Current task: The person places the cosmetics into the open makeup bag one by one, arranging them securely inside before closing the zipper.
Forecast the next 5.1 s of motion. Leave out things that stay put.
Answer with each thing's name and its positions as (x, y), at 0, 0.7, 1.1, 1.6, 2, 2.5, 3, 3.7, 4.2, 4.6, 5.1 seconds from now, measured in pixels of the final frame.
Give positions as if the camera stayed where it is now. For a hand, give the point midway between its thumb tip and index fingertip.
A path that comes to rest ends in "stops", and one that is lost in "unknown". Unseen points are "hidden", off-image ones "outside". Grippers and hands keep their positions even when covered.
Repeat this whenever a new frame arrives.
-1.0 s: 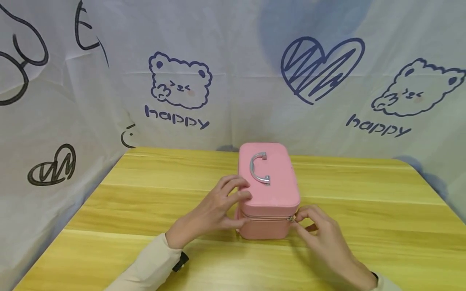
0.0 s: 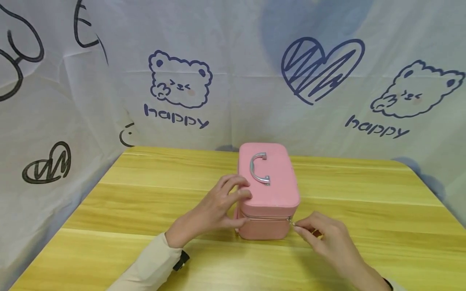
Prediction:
left hand: (247, 205) (247, 205) (247, 205) (246, 204) (246, 204) (249, 205) (237, 183) (236, 178) stops
right hand: (289, 226) (263, 226) (255, 224) (244, 222) (253, 222) (285, 179) (287, 175) (296, 217) (277, 221) (285, 216) (288, 218)

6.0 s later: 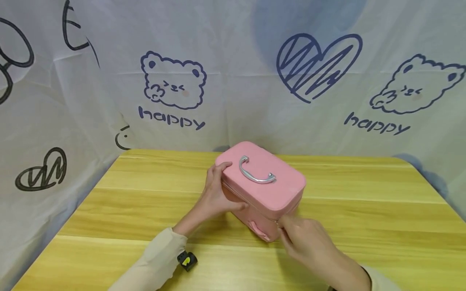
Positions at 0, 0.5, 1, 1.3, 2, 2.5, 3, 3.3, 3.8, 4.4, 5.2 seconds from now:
left hand: (238, 182) (238, 181) (239, 183) (233, 183) (226, 173) (226, 173) (227, 173) (226, 174) (228, 174) stops
right hand: (277, 227) (268, 226) (280, 215) (289, 182) (295, 162) (295, 195) (292, 192) (295, 197) (293, 202) (266, 207) (228, 207)

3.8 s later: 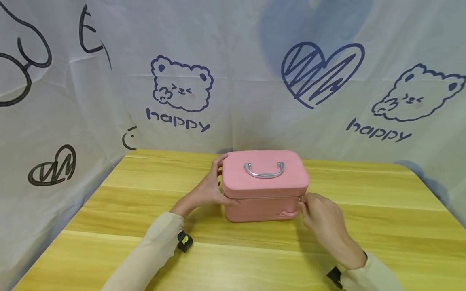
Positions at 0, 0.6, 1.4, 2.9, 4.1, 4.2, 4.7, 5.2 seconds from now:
left hand: (231, 175) (235, 178) (234, 177) (242, 178) (247, 179) stops
right hand: (296, 204) (269, 208) (232, 207) (295, 154) (280, 215) (278, 213) (256, 218) (251, 214)

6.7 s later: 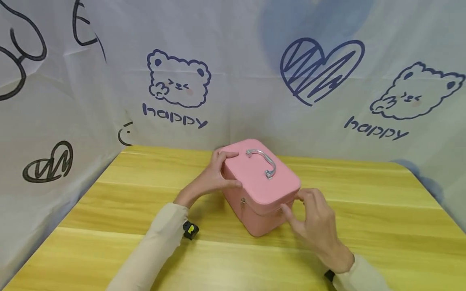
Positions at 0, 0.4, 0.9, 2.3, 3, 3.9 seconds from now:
pink makeup case with silver handle: (259, 186) (259, 186) (262, 186) (262, 188) (267, 194) (264, 192)
left hand: (240, 167) (239, 167) (240, 168) (241, 165) (243, 183) (214, 173)

